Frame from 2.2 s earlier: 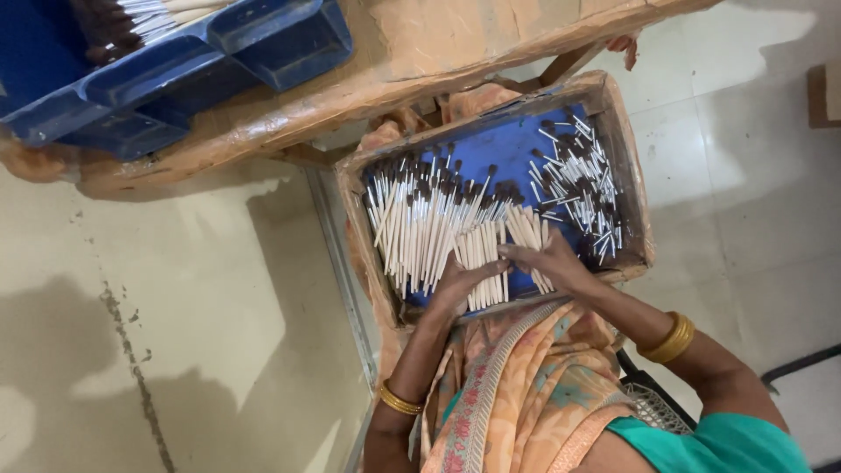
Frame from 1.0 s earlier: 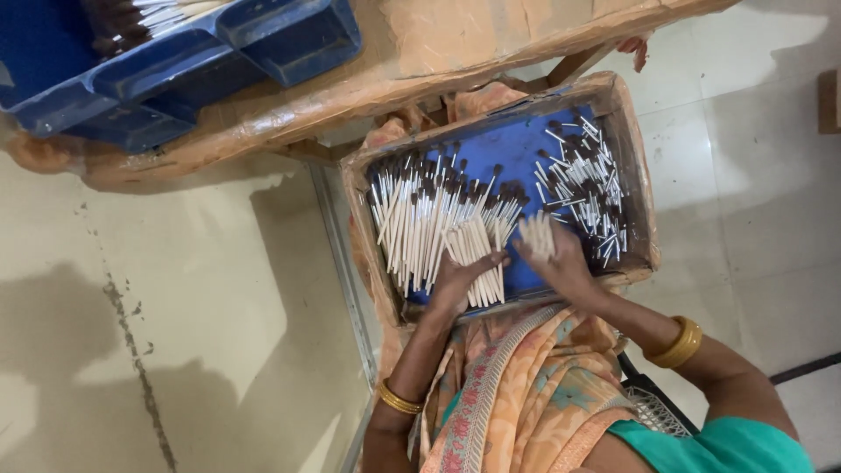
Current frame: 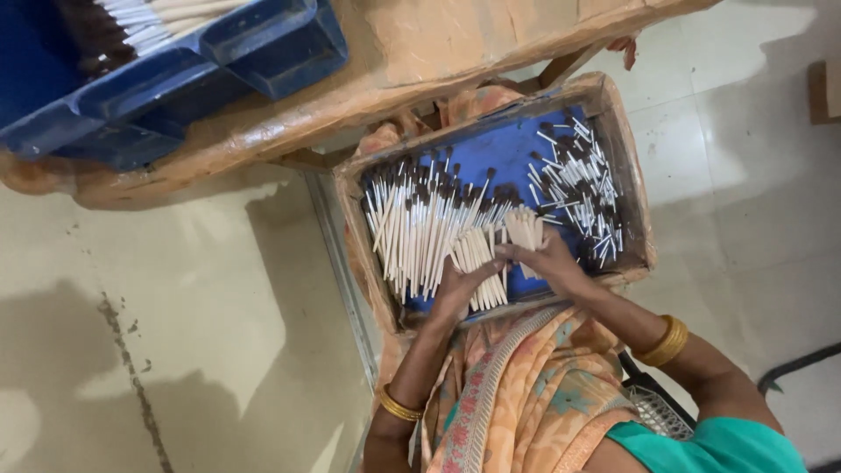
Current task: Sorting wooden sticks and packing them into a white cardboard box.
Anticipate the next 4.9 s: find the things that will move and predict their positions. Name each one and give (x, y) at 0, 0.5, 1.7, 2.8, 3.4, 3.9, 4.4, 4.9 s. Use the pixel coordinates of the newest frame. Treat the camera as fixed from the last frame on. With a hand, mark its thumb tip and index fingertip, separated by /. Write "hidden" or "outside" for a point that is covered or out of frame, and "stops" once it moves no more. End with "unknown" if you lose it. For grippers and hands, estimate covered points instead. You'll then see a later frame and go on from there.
large bundle of wooden sticks: (524, 236) (528, 238) (531, 244) (520, 287) (508, 284) (523, 244) (536, 242) (523, 243)
small bundle of wooden sticks: (480, 268) (476, 269) (456, 263) (468, 270) (459, 269) (464, 264) (469, 273) (463, 269)
left hand: (497, 264)/(495, 248) (497, 263)/(489, 243) (479, 262)/(483, 230) (480, 283)/(486, 263) (471, 286)/(479, 257) (490, 273)/(490, 233) (483, 278)/(498, 246) (482, 274)/(490, 232)
right hand: (505, 248)/(506, 241) (510, 237)/(510, 230) (517, 250)/(518, 233) (522, 293)/(495, 279) (519, 304)/(482, 281) (500, 264)/(503, 254) (523, 268)/(518, 237) (495, 273)/(498, 247)

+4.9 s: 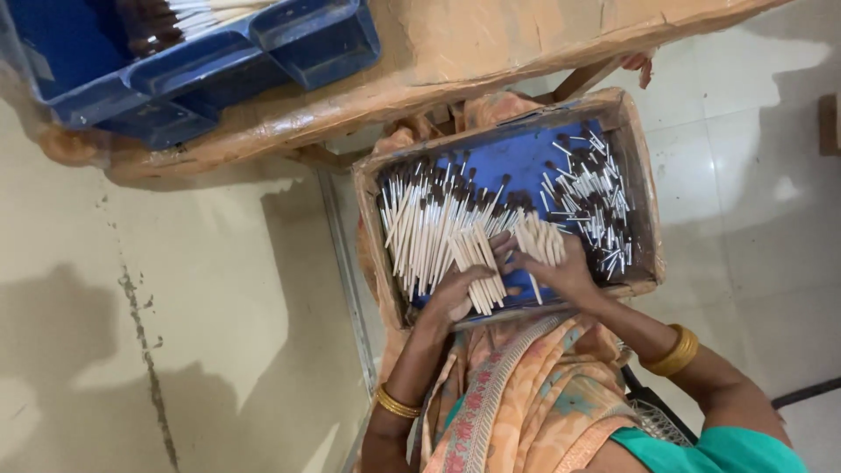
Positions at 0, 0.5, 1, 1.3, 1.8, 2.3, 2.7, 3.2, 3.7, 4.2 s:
large bundle of wooden sticks: (539, 246) (543, 256) (516, 287) (517, 284) (559, 251) (527, 247) (564, 239) (522, 270) (534, 258) (535, 223)
small bundle of wooden sticks: (477, 268) (479, 273) (472, 266) (472, 268) (476, 272) (488, 269) (486, 271) (486, 254) (474, 264) (479, 232)
left hand: (496, 274)/(506, 234) (489, 280)/(507, 238) (483, 289)/(501, 249) (484, 285)/(496, 242) (492, 274)/(506, 234) (507, 271)/(505, 252) (490, 271)/(507, 244) (496, 270)/(508, 247) (494, 258)/(512, 227) (497, 220)/(516, 198)
right hand: (509, 274)/(514, 248) (527, 263)/(522, 240) (519, 296)/(495, 278) (526, 298)/(497, 283) (538, 259)/(538, 233) (506, 255)/(508, 237) (545, 249)/(548, 229) (524, 269)/(498, 260) (521, 256)/(520, 240) (507, 228)/(506, 198)

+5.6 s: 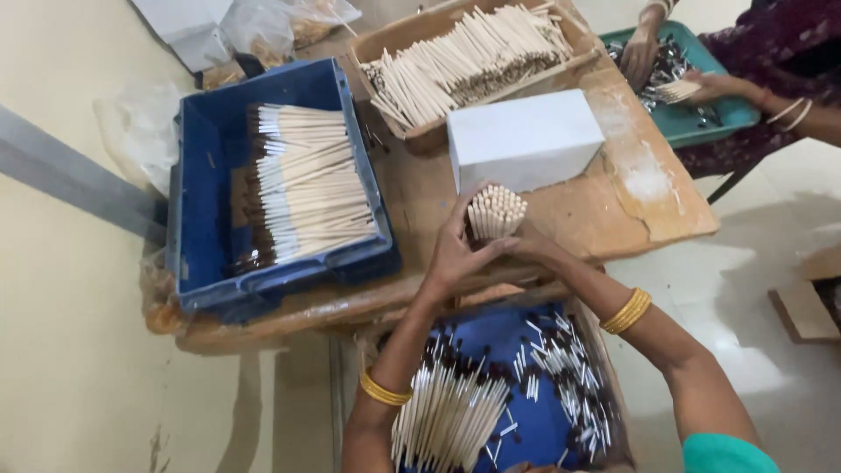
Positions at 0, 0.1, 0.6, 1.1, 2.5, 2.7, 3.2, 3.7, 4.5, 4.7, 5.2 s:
large bundle of wooden sticks: (495, 214) (494, 215) (491, 220) (542, 251) (620, 198) (622, 147) (546, 140) (586, 131) (662, 87) (689, 117) (749, 177)
white cardboard box: (522, 145) (522, 145) (522, 145) (522, 145) (492, 104) (469, 93) (490, 105) (493, 104) (521, 126) (540, 154) (548, 178)
left hand: (514, 242)/(486, 185) (516, 238)/(498, 187) (512, 227)/(491, 184) (525, 231)/(519, 202) (439, 166)/(439, 151) (418, 164)/(438, 153) (438, 168)/(454, 159) (443, 167)/(453, 159) (483, 176)/(455, 144) (512, 203)/(486, 152) (537, 226)/(521, 171)
right hand: (489, 233)/(487, 209) (485, 230)/(484, 204) (470, 254)/(467, 212) (505, 332)/(528, 325) (617, 168)/(635, 167) (619, 117)/(639, 115) (520, 135)/(535, 127) (603, 92)/(614, 94) (656, 61)/(667, 63) (680, 89)/(696, 92) (745, 148)/(769, 153)

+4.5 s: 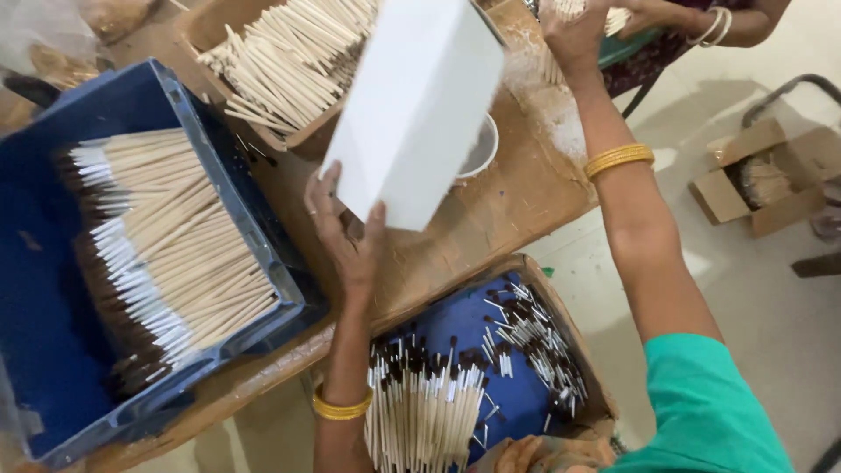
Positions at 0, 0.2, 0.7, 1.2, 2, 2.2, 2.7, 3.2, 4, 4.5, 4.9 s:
large bundle of wooden sticks: (562, 29) (597, 60) (670, 125) (631, 355) outside (424, 459) outside (468, 441) (441, 441) (455, 441) (448, 431)
white cardboard box: (414, 112) (445, 138) (470, 161) (422, 224) stops
left hand: (379, 202)/(335, 166) (425, 220)/(375, 168) (460, 237)/(424, 183) (578, 386)/(612, 386) outside/(433, 461) outside/(437, 454) outside/(425, 462) (481, 460)/(467, 434) (465, 448)/(455, 424) (479, 458)/(474, 435) (460, 441)/(452, 420)
right hand: outside (582, 29)/(599, 29) (661, 92)/(686, 94) (634, 349)/(644, 344) (500, 419)/(494, 410) (501, 450)/(479, 442) (523, 462)/(496, 453) (528, 403)/(504, 392) (497, 361)/(496, 354) (496, 386)/(493, 388) (486, 371)/(486, 354)

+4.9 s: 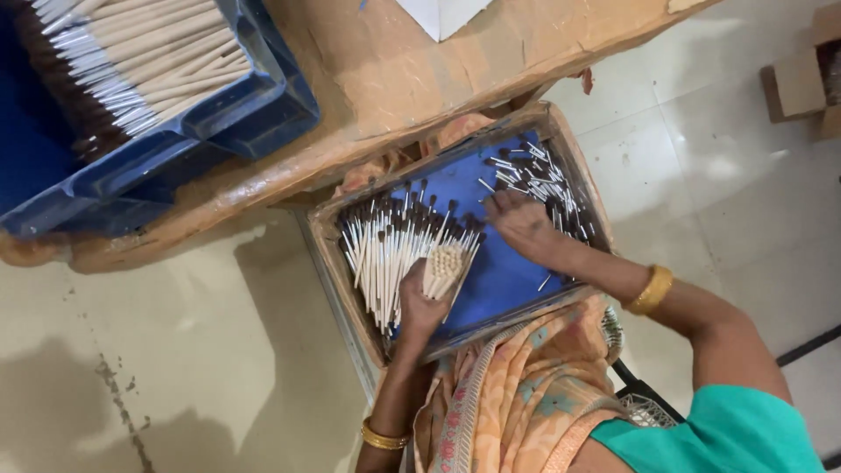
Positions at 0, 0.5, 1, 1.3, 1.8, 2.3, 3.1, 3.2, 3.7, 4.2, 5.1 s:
large bundle of wooden sticks: (444, 272) (436, 274) (446, 277) (441, 274) (418, 273) (419, 271) (432, 272) (432, 272) (470, 278) (424, 285) (469, 279)
left hand: (455, 282)/(450, 263) (455, 283)/(453, 265) (468, 293)/(465, 271) (457, 286)/(451, 264) (446, 283)/(434, 260) (443, 276)/(433, 257) (458, 276)/(454, 264) (459, 278)/(455, 265) (471, 288)/(467, 265) (449, 297)/(437, 279) (469, 283)/(462, 261)
right hand: (490, 225)/(492, 209) (489, 213)/(484, 216) (489, 232)/(487, 236) (479, 226)/(483, 222) (510, 173)/(500, 164) (480, 166)/(478, 156) (486, 233)/(479, 229) (486, 232)/(479, 230) (481, 241)/(480, 247) (501, 159)/(498, 148) (475, 231)/(479, 235)

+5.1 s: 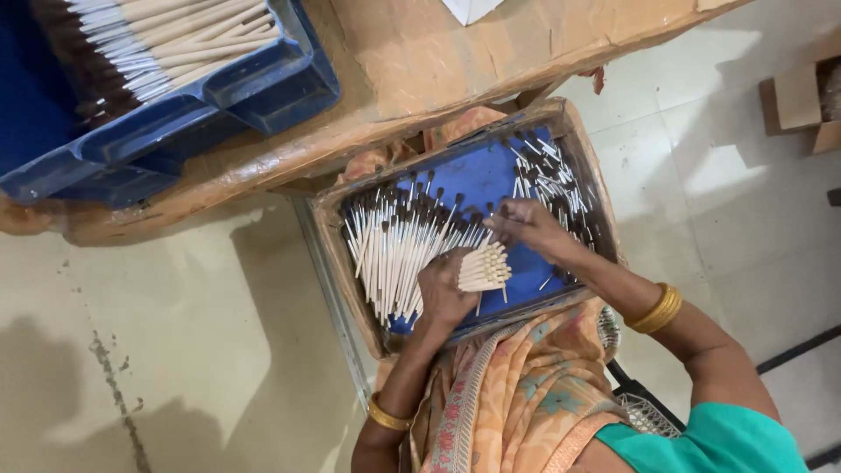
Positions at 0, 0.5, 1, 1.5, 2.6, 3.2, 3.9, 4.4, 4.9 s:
large bundle of wooden sticks: (482, 269) (429, 270) (449, 269) (440, 280) (436, 277) (449, 279) (443, 277) (430, 291) (442, 276)
left hand: (482, 273)/(477, 250) (455, 281)/(440, 265) (475, 272)/(471, 255) (464, 286)/(450, 272) (465, 280)/(463, 267) (466, 282)/(457, 267) (466, 278)/(464, 267) (455, 297)/(447, 289) (465, 276)/(460, 263)
right hand: (491, 221)/(494, 226) (511, 167)/(507, 154) (501, 216)/(498, 219) (509, 181)/(523, 178) (496, 212)/(493, 212) (502, 227)/(503, 224) (500, 225)/(496, 223) (525, 247)/(516, 231) (504, 216)/(500, 217)

